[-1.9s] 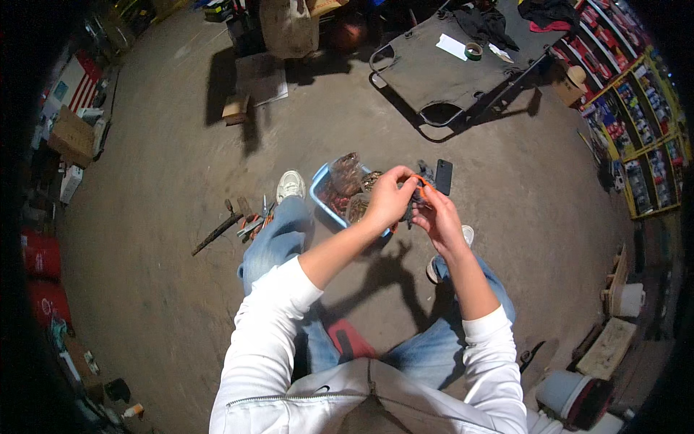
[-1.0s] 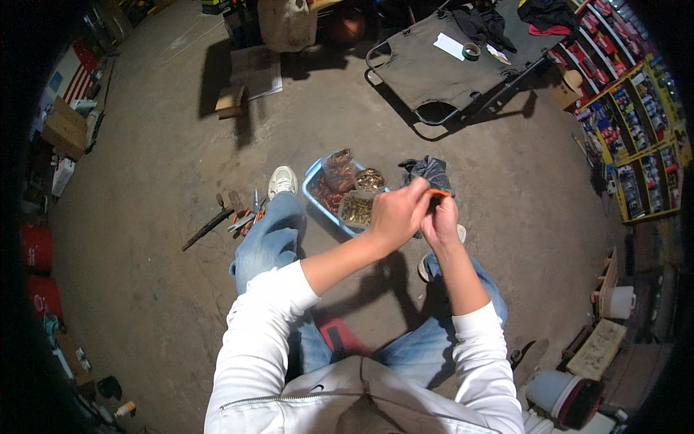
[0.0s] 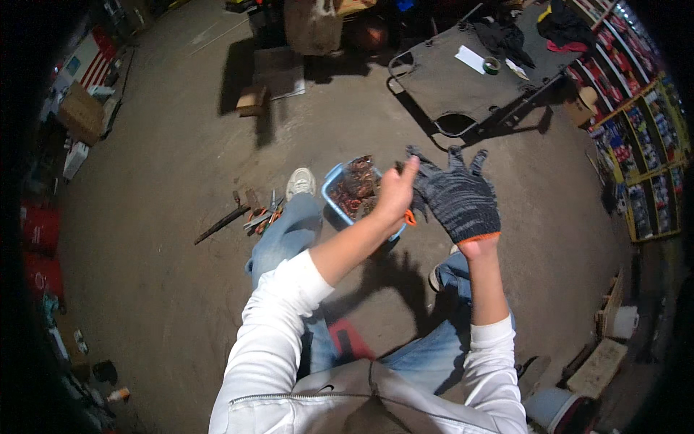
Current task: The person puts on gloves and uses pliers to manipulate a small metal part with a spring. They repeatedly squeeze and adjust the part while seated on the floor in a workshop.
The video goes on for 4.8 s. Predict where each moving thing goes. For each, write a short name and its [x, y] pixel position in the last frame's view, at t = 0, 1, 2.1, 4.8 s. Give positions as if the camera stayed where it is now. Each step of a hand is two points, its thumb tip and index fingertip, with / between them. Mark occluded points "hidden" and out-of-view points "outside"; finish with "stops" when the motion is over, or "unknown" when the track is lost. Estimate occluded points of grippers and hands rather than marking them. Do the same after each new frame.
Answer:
left hand: [414, 156]/[420, 174] [454, 221]/[437, 201] [436, 181]/[440, 204] [453, 272]/[442, 264]
right hand: [460, 188]/[444, 170] [505, 188]/[488, 168] [491, 170]/[463, 150] [453, 186]/[454, 160]

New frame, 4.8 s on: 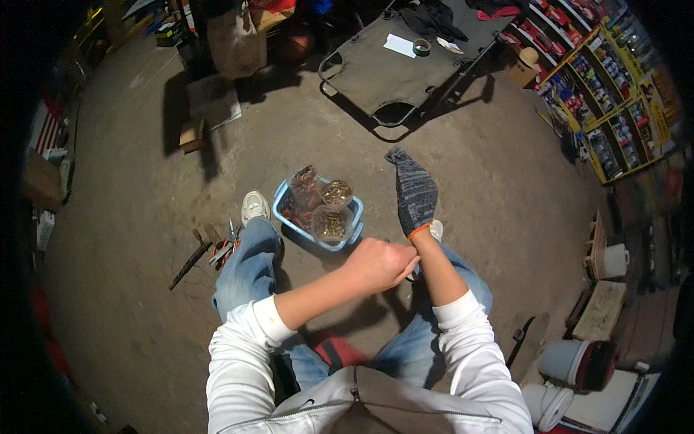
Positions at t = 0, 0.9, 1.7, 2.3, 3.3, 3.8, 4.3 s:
left hand: [414, 263]/[401, 258] [424, 256]/[415, 253] [352, 164]/[366, 168] [351, 184]/[354, 150] [374, 188]/[372, 187] [357, 158]/[389, 188] [349, 162]/[357, 149]
right hand: [395, 176]/[391, 150] [460, 150]/[403, 132] [374, 190]/[375, 160] [362, 199]/[367, 164] [403, 170]/[384, 172] [436, 171]/[414, 158] [447, 170]/[436, 160]

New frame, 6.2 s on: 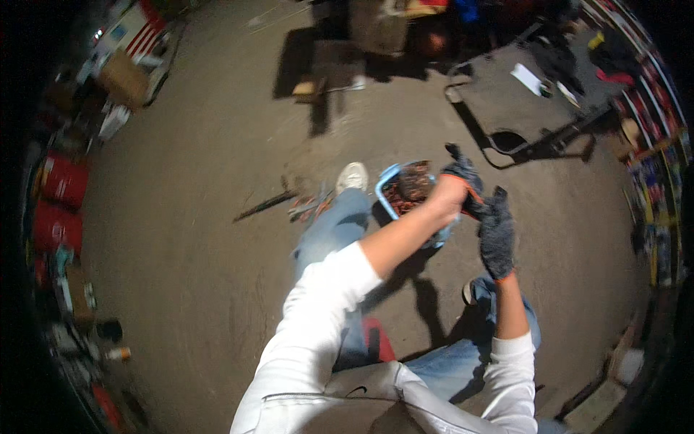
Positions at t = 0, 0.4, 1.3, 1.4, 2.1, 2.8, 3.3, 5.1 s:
light blue plastic bin of metal scrap: [410, 197] [410, 197] [410, 197] [410, 197] [410, 197] [410, 197] [417, 207] [395, 152]
left hand: [471, 169]/[477, 173] [471, 164]/[481, 151] [356, 228]/[339, 207] [289, 228]/[257, 224] [294, 298]/[293, 291] [174, 265]/[170, 262] [254, 218]/[244, 198] [297, 317]/[301, 299]
right hand: [486, 211]/[481, 207] [460, 213]/[459, 206] [411, 311]/[410, 300] [426, 295]/[429, 286] [422, 273]/[416, 276] [404, 241]/[401, 246] [420, 238]/[421, 229] [336, 233]/[341, 232]

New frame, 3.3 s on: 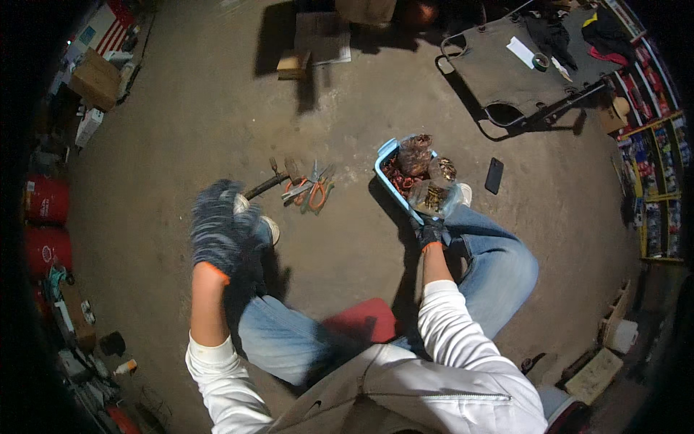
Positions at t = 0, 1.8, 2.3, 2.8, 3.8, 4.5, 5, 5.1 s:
light blue plastic bin of metal scrap: [416, 182] [391, 127] stops
orange-handled scissors: [316, 187] [320, 191] [336, 191] [388, 208] [382, 210] stops
green-handled pliers: [311, 199] [311, 199] [341, 208] [399, 219] stops
small motor rotor with copper windings and shaft: [273, 166] [273, 166] [273, 166] [273, 166] [273, 166] [279, 174] [356, 193] [363, 190]
left hand: [251, 210]/[237, 189] [307, 312]/[309, 291] [311, 321]/[312, 299] [321, 324]/[321, 301] [288, 321]/[286, 296] [285, 211]/[264, 181] [365, 203]/[354, 177] [369, 203]/[358, 173]
right hand: [419, 213]/[420, 205] [331, 214]/[336, 213] [354, 209]/[350, 208] [410, 225]/[411, 226] [287, 190]/[287, 180] [304, 176]/[300, 174] [382, 185]/[372, 167] [388, 177]/[381, 167]

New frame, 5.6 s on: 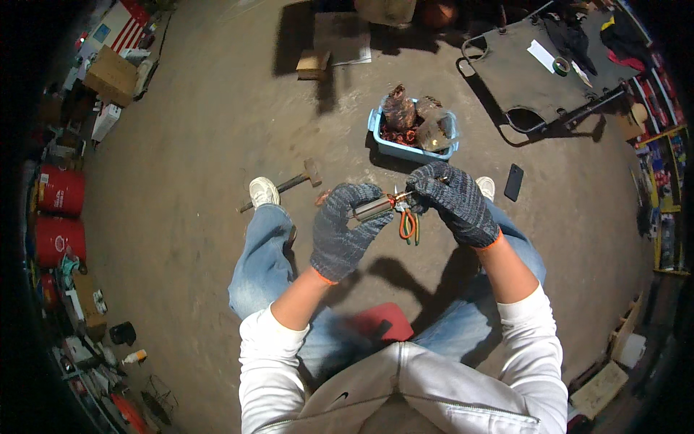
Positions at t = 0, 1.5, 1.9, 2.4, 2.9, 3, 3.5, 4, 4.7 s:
green-handled screwdriver: [369, 213] [369, 213] [369, 213] [369, 213] [369, 213] [371, 213] [370, 207] [390, 162] [372, 186]
small motor rotor with copper windings and shaft: [384, 204] [369, 207] [371, 206] [356, 180] [275, 157] [277, 161] [273, 164] [316, 162] [339, 172]
left hand: [384, 218]/[369, 195] [365, 222]/[352, 198] [363, 218]/[354, 199] [353, 198]/[360, 194] [280, 174]/[285, 163] [287, 183]/[286, 168] [295, 196]/[287, 171] [328, 190]/[319, 167] [344, 193]/[331, 173]
right hand: [420, 185]/[413, 181] [405, 203]/[400, 195] [408, 200]/[402, 195] [413, 169]/[405, 151] [381, 228]/[386, 223] [378, 225]/[380, 222] [370, 217]/[375, 216] [392, 177]/[391, 170] [392, 203]/[389, 193]

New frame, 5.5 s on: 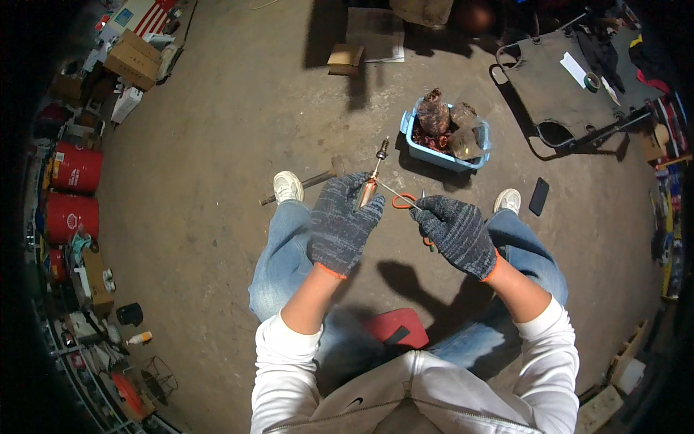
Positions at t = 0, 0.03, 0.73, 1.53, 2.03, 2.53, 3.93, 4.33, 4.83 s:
small motor rotor with copper windings and shaft: [372, 183] [372, 183] [367, 184] [366, 185] [366, 185] [369, 186] [373, 184] [374, 183] [397, 194]
left hand: [377, 199]/[362, 181] [377, 199]/[362, 181] [378, 198]/[364, 176] [373, 205]/[375, 191] [375, 197]/[370, 188] [375, 206]/[377, 192] [382, 201]/[375, 182] [379, 204]/[377, 188] [399, 223]/[404, 214]
right hand: [422, 221]/[420, 212] [422, 222]/[419, 213] [419, 228]/[406, 214] [414, 228]/[404, 221] [420, 226]/[406, 217] [414, 222]/[403, 217] [422, 219]/[417, 212] [418, 219]/[416, 213] [414, 217]/[414, 206]

